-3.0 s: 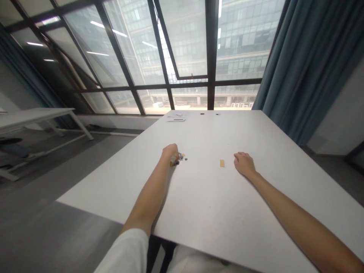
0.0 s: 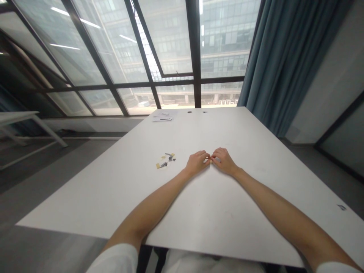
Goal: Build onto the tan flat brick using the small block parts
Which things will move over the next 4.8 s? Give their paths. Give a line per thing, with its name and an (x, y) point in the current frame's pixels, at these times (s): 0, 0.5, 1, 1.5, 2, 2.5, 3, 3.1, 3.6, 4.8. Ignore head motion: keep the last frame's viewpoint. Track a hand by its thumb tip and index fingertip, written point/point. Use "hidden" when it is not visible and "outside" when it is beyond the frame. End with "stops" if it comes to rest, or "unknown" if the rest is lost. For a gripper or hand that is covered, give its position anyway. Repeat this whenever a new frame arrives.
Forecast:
thin tan block strip: hidden (210, 159) (209, 156) (210, 156) (210, 157) (210, 157) (210, 158) (210, 156) (216, 149) (214, 160)
left hand: (209, 159)/(209, 159) (212, 158)/(210, 160) (210, 155)/(209, 158) (210, 155)/(209, 156) (210, 156)/(209, 157) (210, 156)/(209, 154) (211, 156)/(209, 154) (210, 156)/(209, 154) (206, 151)/(207, 153) (203, 155)/(206, 156)
right hand: (212, 158)/(212, 160) (212, 157)/(211, 154) (210, 160)/(208, 151) (210, 160)/(210, 152) (210, 161)/(209, 153) (210, 160)/(209, 153) (211, 160)/(209, 153) (211, 160)/(209, 152) (216, 153)/(217, 146) (215, 164)/(214, 158)

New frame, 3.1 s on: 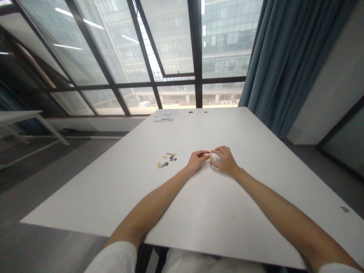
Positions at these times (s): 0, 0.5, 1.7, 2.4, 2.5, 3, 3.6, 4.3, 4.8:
thin tan block strip: (211, 156) (217, 149) (215, 160) stops
left hand: (211, 156)/(210, 154) (207, 151)/(209, 153) (204, 155)/(207, 156) stops
right hand: (212, 160)/(210, 152) (217, 153)/(218, 147) (216, 164)/(215, 158) (216, 163)/(215, 158) (216, 163)/(215, 158) (216, 163)/(214, 159) (216, 163)/(214, 158) (216, 163)/(214, 159) (219, 156)/(216, 153)

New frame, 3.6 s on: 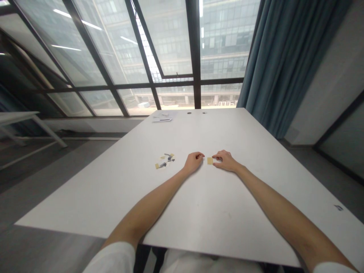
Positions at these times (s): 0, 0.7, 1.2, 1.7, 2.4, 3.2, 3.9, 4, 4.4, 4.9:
left hand: (201, 157)/(204, 157) (201, 157)/(204, 157) (201, 156)/(204, 157) (199, 158)/(202, 155) (199, 159)/(202, 157) (199, 159)/(202, 157) (197, 157)/(198, 155) (192, 153)/(192, 150) (164, 150)/(162, 147) (163, 161)/(158, 157)
right hand: (214, 163)/(212, 159) (214, 164)/(212, 159) (217, 156)/(214, 154) (227, 154)/(224, 150) (226, 154)/(224, 152) stops

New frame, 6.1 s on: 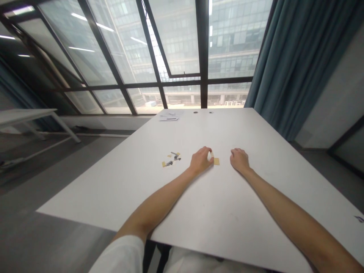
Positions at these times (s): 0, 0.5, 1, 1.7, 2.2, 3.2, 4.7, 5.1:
right hand: (233, 155)/(230, 152) (217, 157)/(217, 158) (218, 156)/(219, 159) (218, 159)/(215, 153) stops

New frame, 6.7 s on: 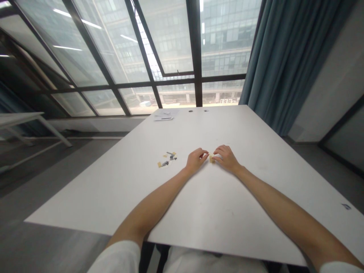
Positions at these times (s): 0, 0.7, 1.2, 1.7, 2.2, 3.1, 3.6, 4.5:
small cream block piece: (212, 155) (213, 157) (212, 158) (211, 156) (212, 156) (219, 157) (218, 159) (217, 159)
right hand: (212, 156)/(214, 156) (214, 156)/(214, 158) (213, 157)/(213, 159) (213, 159)/(210, 153) (213, 159)/(211, 155) (220, 159)/(220, 156) stops

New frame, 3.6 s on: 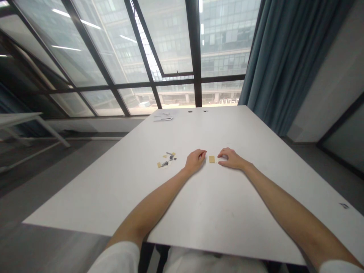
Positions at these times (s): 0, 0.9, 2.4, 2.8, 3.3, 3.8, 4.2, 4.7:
right hand: (220, 162)/(219, 159) (219, 162)/(218, 159) (219, 160)/(218, 159) (220, 160)/(219, 160) (219, 160)/(219, 160) (219, 160)/(218, 160) (222, 153)/(220, 153) (227, 151)/(226, 146)

